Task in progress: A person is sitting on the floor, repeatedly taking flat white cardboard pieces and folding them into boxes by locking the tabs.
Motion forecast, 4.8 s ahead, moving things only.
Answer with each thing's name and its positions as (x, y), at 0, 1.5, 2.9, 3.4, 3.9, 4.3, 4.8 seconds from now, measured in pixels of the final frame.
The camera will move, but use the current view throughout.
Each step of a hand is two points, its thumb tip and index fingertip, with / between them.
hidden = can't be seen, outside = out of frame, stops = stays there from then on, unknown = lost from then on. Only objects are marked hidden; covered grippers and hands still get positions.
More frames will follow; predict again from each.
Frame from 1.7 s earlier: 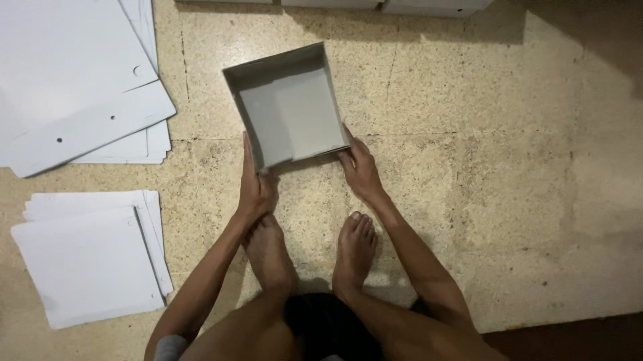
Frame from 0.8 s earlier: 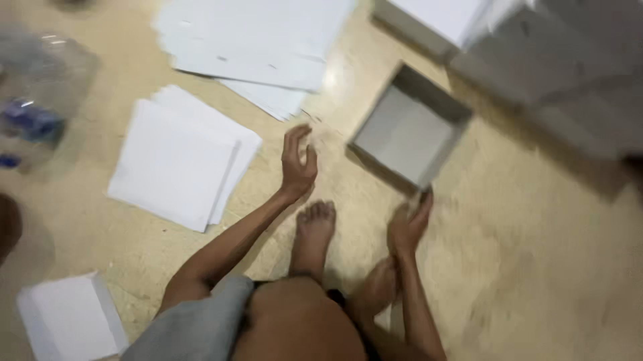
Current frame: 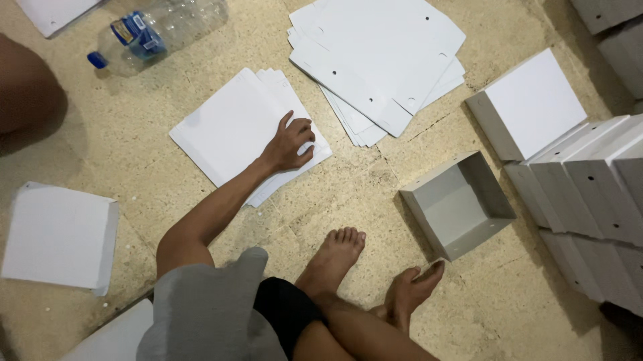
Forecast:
deep open grey cardboard box: (457, 206) (457, 206) (457, 206) (458, 188) (484, 179) stops
white and grey foldable cardboard lid: (239, 136) (240, 135) (483, 279) (486, 291) (475, 284) (462, 279) (455, 272)
left hand: (312, 149)/(310, 142) (304, 135)/(303, 136) (487, 188)/(483, 197) (443, 165)/(466, 150) (469, 247)/(479, 244) (507, 285)/(527, 285) (511, 288)/(513, 288)
right hand: (420, 267)/(444, 260) (424, 271)/(449, 265) (512, 318)/(521, 311) (503, 331)/(507, 316) (494, 322)/(502, 312) (493, 314)/(495, 316) (504, 299)/(500, 297)

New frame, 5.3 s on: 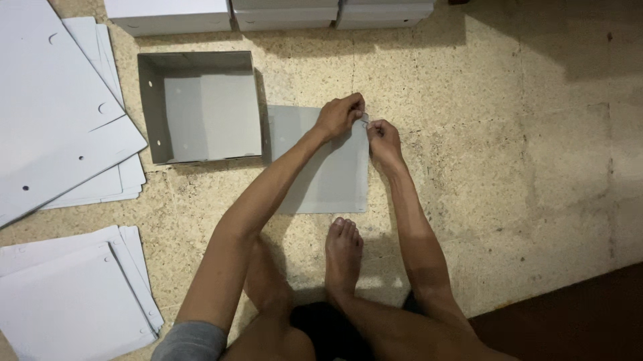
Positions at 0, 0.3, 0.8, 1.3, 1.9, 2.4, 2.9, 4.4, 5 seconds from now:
white and grey foldable cardboard lid: (316, 160) (315, 160) (312, 162) (308, 162) (307, 162) (307, 162) (307, 162) (309, 164) (329, 124)
left hand: (361, 113)/(361, 110) (358, 112)/(361, 111) (351, 127)/(355, 123) (354, 131)/(356, 125) (351, 131)/(356, 126) (352, 132)/(356, 129) (352, 132)/(358, 126) (342, 131)/(348, 126) (351, 129)/(344, 121)
right hand: (371, 125)/(366, 126) (368, 127)/(365, 129) (360, 127)/(356, 129) (359, 128)/(354, 129) (357, 126)/(353, 130) (360, 130)/(355, 134) (359, 129)/(356, 133) (354, 126)/(355, 129) (347, 188)/(349, 189)

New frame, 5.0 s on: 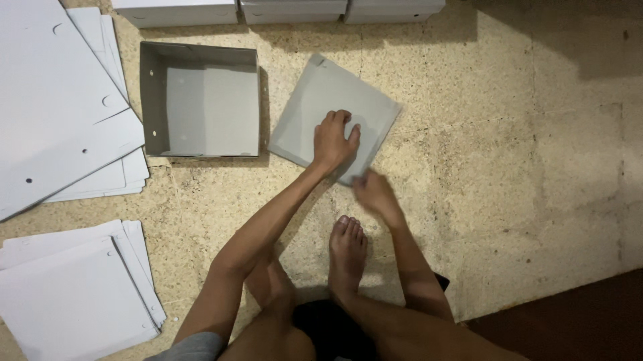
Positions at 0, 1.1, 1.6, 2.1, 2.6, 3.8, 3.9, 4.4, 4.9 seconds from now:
white and grey foldable cardboard lid: (335, 120) (323, 105) (316, 104) (314, 98) (314, 96) (314, 96) (311, 96) (312, 95) (338, 115)
left hand: (357, 126)/(350, 117) (356, 174)/(352, 161) (348, 168)/(348, 168) (345, 154)/(340, 156) (337, 155)/(340, 153) (339, 159)/(342, 157) (338, 158)/(342, 156) (340, 161)/(339, 154) (315, 176)/(315, 174)
right hand: (352, 186)/(353, 187) (359, 159)/(355, 164) (352, 163)/(346, 166) (346, 159)/(342, 158) (345, 157)/(342, 157) (342, 156)/(340, 159) (341, 155)/(338, 157) (350, 152)/(338, 155) (317, 177)/(317, 172)

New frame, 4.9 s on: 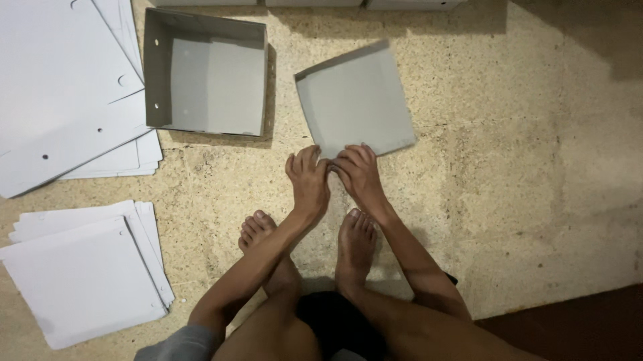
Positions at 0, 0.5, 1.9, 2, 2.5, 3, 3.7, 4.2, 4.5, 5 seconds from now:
white and grey foldable cardboard lid: (356, 104) (358, 114) (356, 114) (355, 114) (355, 113) (357, 111) (341, 155) (333, 159) stops
left hand: (328, 166)/(328, 164) (316, 169)/(317, 159) (310, 169)/(311, 162) (312, 168)/(313, 164) (311, 168)/(312, 165) (310, 167)/(308, 156) (381, 109)/(390, 101) (377, 108)/(380, 113) (379, 122)/(378, 121) (370, 120)/(367, 115)
right hand: (331, 167)/(330, 162) (321, 167)/(319, 166) (316, 168)/(315, 167) (315, 169)/(315, 170) (314, 168)/(315, 168) (382, 157)/(393, 162) (393, 140)/(391, 146) (384, 125)/(380, 125) (380, 125)/(375, 123) (376, 120)/(371, 120)

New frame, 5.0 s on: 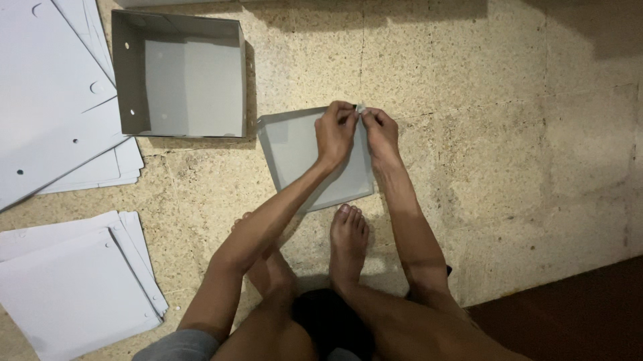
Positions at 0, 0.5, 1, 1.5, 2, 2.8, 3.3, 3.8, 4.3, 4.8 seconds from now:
white and grey foldable cardboard lid: (318, 158) (317, 158) (317, 159) (317, 159) (317, 158) (317, 158) (331, 157) stops
left hand: (356, 113)/(353, 108) (357, 116)/(358, 110) (355, 115)/(358, 112) (356, 116)/(358, 114) (355, 116)/(361, 110) (353, 131)/(358, 112) (289, 126)/(290, 107) (286, 117)/(290, 91) (286, 117)/(293, 96) (285, 122)/(294, 101)
right hand: (362, 112)/(357, 113) (362, 112)/(357, 113) (361, 113)/(357, 112) (361, 112)/(355, 112) (360, 114)/(357, 114) (360, 115)/(358, 107) (372, 118)/(369, 115) (377, 118)/(367, 106) (378, 117)/(370, 107) (382, 112)/(372, 122)

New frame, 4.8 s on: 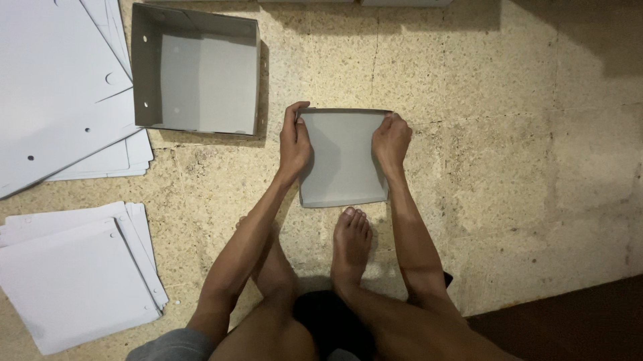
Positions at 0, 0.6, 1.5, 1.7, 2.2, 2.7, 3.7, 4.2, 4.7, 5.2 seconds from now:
white and grey foldable cardboard lid: (344, 157) (344, 157) (339, 148) (333, 142) (325, 138) (326, 118) (327, 95) (322, 91) stops
left hand: (297, 122)/(307, 102) (295, 123)/(305, 102) (306, 109)/(313, 92) (332, 86)/(335, 66) (370, 95)/(356, 95) (386, 126)/(384, 125) (355, 154)/(351, 156) (348, 154)/(350, 152) stops
right hand: (392, 117)/(382, 127) (391, 115)/(383, 125) (371, 110)/(382, 85) (364, 108)/(355, 95) (374, 123)/(375, 111) (380, 137)/(375, 140) (357, 151)/(354, 156) (354, 149)/(351, 148) stops

